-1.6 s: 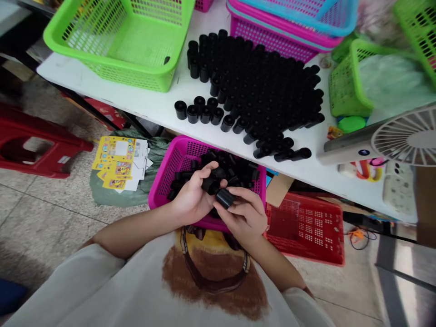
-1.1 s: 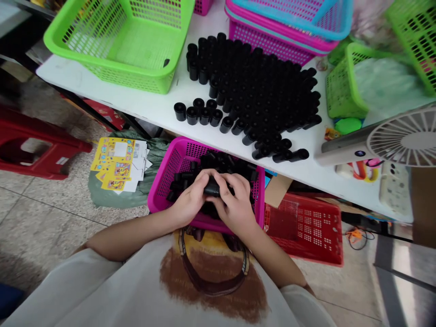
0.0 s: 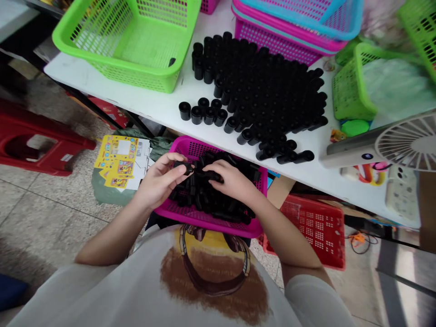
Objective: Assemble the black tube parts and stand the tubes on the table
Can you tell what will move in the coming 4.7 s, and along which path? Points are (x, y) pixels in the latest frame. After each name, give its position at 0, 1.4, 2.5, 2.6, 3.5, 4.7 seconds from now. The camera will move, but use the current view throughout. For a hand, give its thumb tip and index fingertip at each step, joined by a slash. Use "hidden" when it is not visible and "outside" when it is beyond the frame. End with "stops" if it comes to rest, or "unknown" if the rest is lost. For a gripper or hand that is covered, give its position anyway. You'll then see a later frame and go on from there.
black plastic tube: (185, 168) (211, 188) (218, 124) (219, 124) (211, 123) (211, 123)
black plastic tube: hidden hidden hidden hidden (241, 195) (217, 199)
left hand: (188, 168)/(182, 162) (218, 196)/(207, 186) (216, 134)/(228, 122) (217, 138)/(228, 128) (217, 203)/(216, 191) (190, 168)/(216, 171)
right hand: (211, 180)/(202, 171) (224, 197)/(242, 188) (204, 199)/(198, 183) (205, 197)/(199, 186) (234, 204)/(245, 192) (224, 202)/(222, 205)

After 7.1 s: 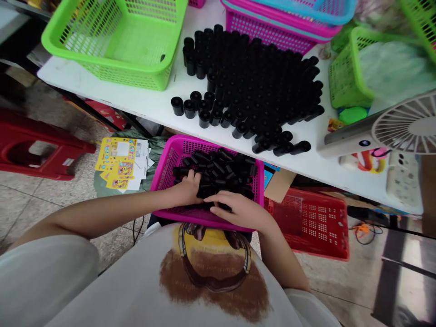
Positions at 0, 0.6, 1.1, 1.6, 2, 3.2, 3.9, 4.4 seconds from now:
black plastic tube: hidden hidden (236, 185) (248, 180) (243, 180) (233, 186) (297, 148) (289, 146)
black plastic tube: hidden hidden hidden hidden hidden hidden (204, 180) (193, 174)
left hand: (201, 201)/(199, 183) (199, 195)/(206, 178) (202, 198)/(210, 185) (211, 199)/(216, 174) (221, 221)/(226, 177) (222, 214)/(225, 173) (212, 171)/(207, 161) (198, 159)/(199, 157)
right hand: (210, 209)/(201, 203) (227, 185)/(220, 182) (226, 187)/(220, 171) (248, 176)/(239, 165) (245, 186)/(246, 178) (236, 208)/(228, 198) (266, 154)/(274, 143) (234, 175)/(225, 165)

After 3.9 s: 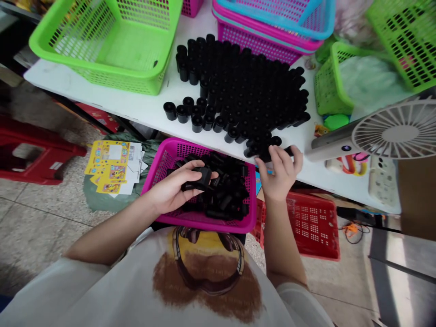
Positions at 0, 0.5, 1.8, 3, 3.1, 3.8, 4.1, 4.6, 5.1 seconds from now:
black plastic tube: (196, 184) (186, 179) (210, 185) (187, 192) (191, 189) (202, 185) (195, 177) (260, 165) (307, 156)
left hand: (204, 175)/(200, 165) (190, 163)/(191, 161) (200, 170)/(197, 176) (193, 202)/(191, 189) (198, 207)/(194, 180) (157, 158)/(178, 156) (150, 149)/(184, 151) (164, 147)/(172, 140) (185, 201)/(186, 189)
right hand: (258, 158)/(265, 147) (227, 179)/(218, 169) (211, 192)/(210, 176) (188, 194)/(191, 189) (189, 194)/(196, 189) (205, 194)/(206, 202) (195, 191)/(191, 183) unknown

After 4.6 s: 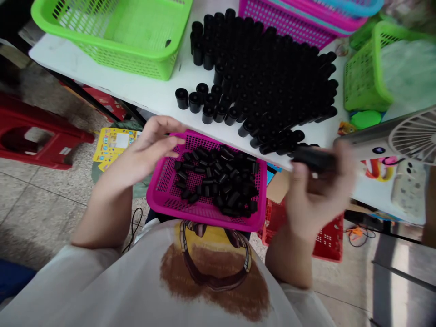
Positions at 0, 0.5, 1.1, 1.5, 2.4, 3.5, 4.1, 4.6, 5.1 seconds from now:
black plastic tube: (273, 163) (326, 156) stops
black plastic tube: hidden hidden hidden (220, 188) (232, 191) (214, 179) (247, 148) (238, 136) (229, 125)
left hand: (177, 138)/(184, 131) (191, 195)/(193, 182) (176, 194)/(189, 191) (207, 196)/(211, 179) (210, 166)/(221, 175) (207, 176)/(209, 196) (166, 156)/(176, 146) (174, 153)/(181, 150) (172, 155)/(180, 150)

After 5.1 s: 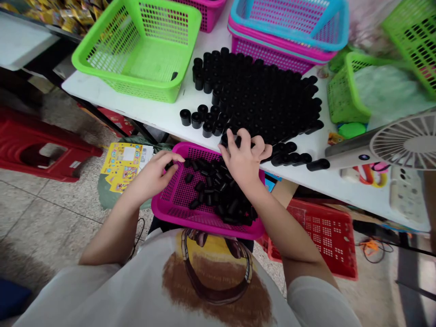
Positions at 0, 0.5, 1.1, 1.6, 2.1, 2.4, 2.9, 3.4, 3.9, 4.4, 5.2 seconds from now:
black plastic tube: (170, 164) (178, 166) (183, 172) (192, 173) (208, 168) (170, 131) (185, 121) stops
black plastic tube: hidden hidden hidden hidden hidden hidden hidden (225, 189) (227, 190) (215, 192) (186, 149)
black plastic tube: hidden hidden hidden hidden hidden hidden hidden (234, 197) (236, 199) (235, 202) (249, 194)
left hand: (177, 165)/(184, 161) (189, 173)/(184, 163) (196, 182)/(190, 167) (203, 183)/(199, 168) (210, 171)/(210, 148) (176, 137)/(175, 126) (187, 131)/(185, 113) (201, 173)/(196, 163) (199, 182)/(202, 172) (211, 198)/(212, 183) (195, 155)/(184, 145)
right hand: (221, 147)/(225, 131) (198, 186)/(195, 188) (201, 182)/(198, 168) (206, 185)/(200, 169) (208, 178)/(205, 160) (210, 192)/(205, 182) (201, 205)/(198, 201) (225, 196)/(221, 191) (226, 199)/(223, 191) (225, 203)/(224, 204) (237, 192)/(236, 190)

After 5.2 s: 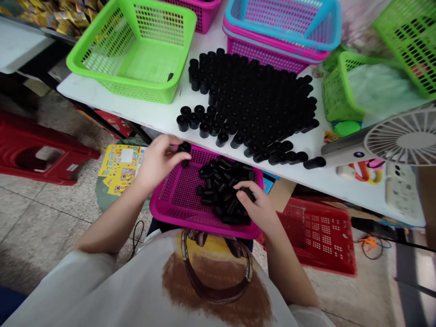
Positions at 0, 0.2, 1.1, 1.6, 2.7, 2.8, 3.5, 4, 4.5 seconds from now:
black plastic tube: (183, 149) (175, 126) (183, 122) stops
black plastic tube: (247, 193) (238, 197) (231, 195) (231, 197) (200, 155) (196, 140) (200, 133) stops
left hand: (192, 155)/(181, 146) (185, 129)/(173, 123) (207, 195)/(211, 188) (208, 203)/(223, 188) (203, 159)/(205, 152) (198, 144)/(197, 139) (205, 142)/(206, 136) (209, 208)/(212, 196) (215, 192)/(220, 176)
right hand: (235, 192)/(234, 190) (227, 199)/(232, 190) (225, 198)/(223, 188) (228, 205)/(235, 191) (230, 202)/(227, 179) (234, 199)/(229, 184) (227, 194)/(222, 189) (229, 203)/(217, 189) (226, 198)/(227, 180)

